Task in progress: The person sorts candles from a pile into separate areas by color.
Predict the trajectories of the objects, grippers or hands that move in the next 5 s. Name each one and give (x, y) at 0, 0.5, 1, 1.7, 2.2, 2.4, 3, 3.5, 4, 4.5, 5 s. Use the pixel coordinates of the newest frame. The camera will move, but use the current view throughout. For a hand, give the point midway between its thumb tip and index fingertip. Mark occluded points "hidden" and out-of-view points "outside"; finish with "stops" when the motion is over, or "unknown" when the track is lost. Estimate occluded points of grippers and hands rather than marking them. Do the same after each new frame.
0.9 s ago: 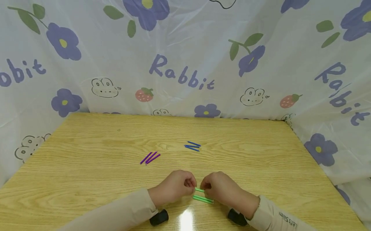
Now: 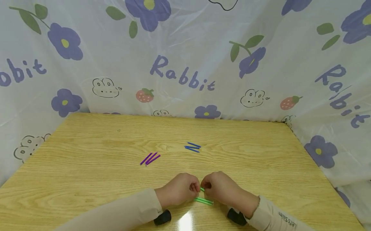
light green candle: (203, 190) (204, 182) (214, 172) (230, 166) (234, 165) (235, 166) (236, 167) (238, 169) stops
right hand: (198, 188) (202, 181) (212, 174) (226, 167) (231, 167) (232, 168) (232, 169) (233, 169) stops

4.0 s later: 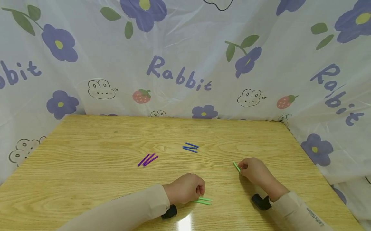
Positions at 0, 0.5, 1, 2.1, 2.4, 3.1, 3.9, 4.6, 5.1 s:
light green candle: (203, 199) (204, 199) (204, 199) (203, 194) (204, 188) (206, 169) (216, 154) (223, 153) (225, 156)
left hand: (193, 193) (193, 193) (192, 194) (192, 192) (193, 188) (197, 172) (208, 157) (215, 156) (219, 158)

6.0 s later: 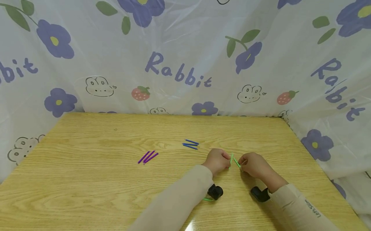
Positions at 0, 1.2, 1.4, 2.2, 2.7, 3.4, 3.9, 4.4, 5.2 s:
left hand: (224, 162) (225, 163) (225, 163) (227, 163) (226, 163) (226, 160) (220, 151) (212, 150) (205, 165)

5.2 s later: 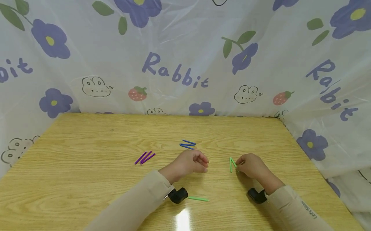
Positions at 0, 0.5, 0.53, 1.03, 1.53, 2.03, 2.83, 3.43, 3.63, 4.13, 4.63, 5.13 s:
left hand: (202, 165) (202, 176) (202, 176) (201, 183) (199, 190) (196, 194) stops

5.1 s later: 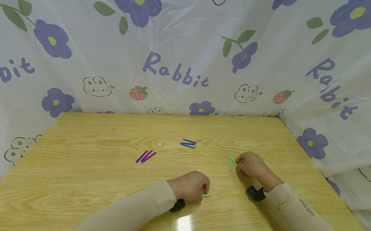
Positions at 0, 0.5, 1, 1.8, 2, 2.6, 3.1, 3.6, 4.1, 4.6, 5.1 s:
light green candle: (205, 196) (204, 194) (203, 188) (201, 174) (201, 172) (206, 162) (210, 159) (214, 156) (219, 159) (224, 162) (227, 163)
left hand: (195, 193) (195, 192) (195, 186) (195, 171) (195, 169) (201, 159) (205, 156) (209, 154) (214, 156) (219, 159) (221, 159)

